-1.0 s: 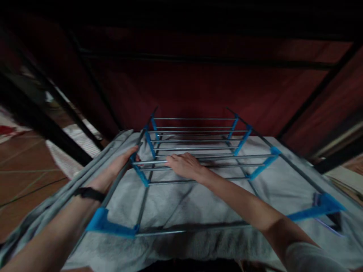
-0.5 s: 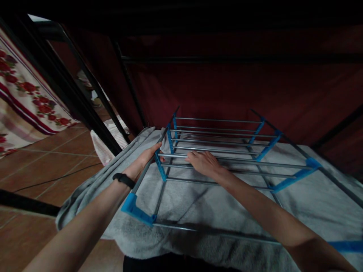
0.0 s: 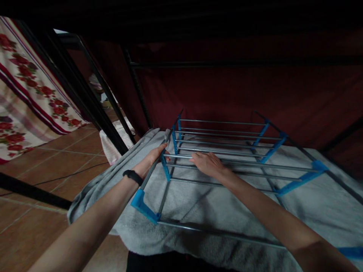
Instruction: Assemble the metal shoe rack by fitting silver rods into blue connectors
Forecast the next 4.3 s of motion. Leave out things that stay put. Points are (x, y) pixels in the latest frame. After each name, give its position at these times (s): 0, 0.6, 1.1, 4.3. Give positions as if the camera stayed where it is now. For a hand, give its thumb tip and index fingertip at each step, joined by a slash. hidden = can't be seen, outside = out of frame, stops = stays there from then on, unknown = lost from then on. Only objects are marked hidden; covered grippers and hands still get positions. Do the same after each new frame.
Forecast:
silver metal rod: (231, 161) (233, 162) (232, 162) (218, 165)

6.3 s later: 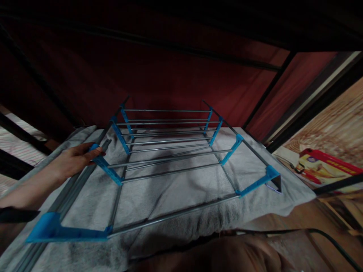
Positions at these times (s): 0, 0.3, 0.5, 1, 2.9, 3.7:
silver metal rod: (172, 158) (172, 158) (172, 158) (172, 158) (174, 147) (180, 155)
silver metal rod: (172, 161) (172, 161) (172, 161) (172, 161) (172, 161) (179, 161)
left hand: (103, 148)/(102, 149) (103, 148)/(100, 148) (86, 149)/(93, 150) unknown

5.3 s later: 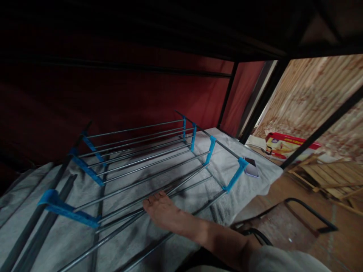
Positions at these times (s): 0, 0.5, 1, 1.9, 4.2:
silver metal rod: (159, 198) (164, 207) (167, 194) (164, 176) (160, 168)
silver metal rod: (160, 204) (165, 210) (165, 201) stops

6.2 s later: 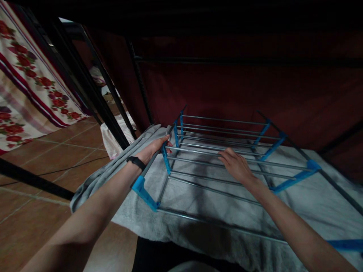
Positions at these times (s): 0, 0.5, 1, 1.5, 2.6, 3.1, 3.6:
silver metal rod: (230, 157) (230, 158) (231, 157) (231, 158) (222, 156) (226, 155) (221, 153)
right hand: (221, 158)/(218, 155) (220, 157)/(219, 155) (220, 157)/(219, 156) (221, 159)/(219, 157) (219, 159)/(219, 159) (220, 158)/(219, 157) (228, 158)/(227, 157)

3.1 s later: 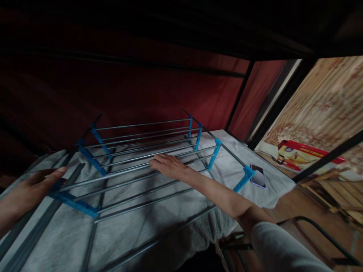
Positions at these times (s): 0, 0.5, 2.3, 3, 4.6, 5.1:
silver metal rod: (159, 162) (154, 162) (155, 163) (154, 163) (156, 169) (161, 168)
right hand: (153, 169)/(153, 168) (162, 165)/(161, 163) (216, 146)/(217, 149) (215, 147)/(216, 151) unknown

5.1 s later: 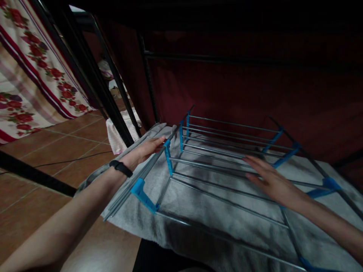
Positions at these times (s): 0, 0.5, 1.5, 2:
left hand: (167, 138)/(169, 143) (170, 143)/(176, 148) (174, 139)/(177, 146) (175, 139)/(177, 147)
right hand: (250, 175)/(244, 160) (197, 163)/(193, 164) (197, 160)/(196, 160) (197, 160)/(196, 160)

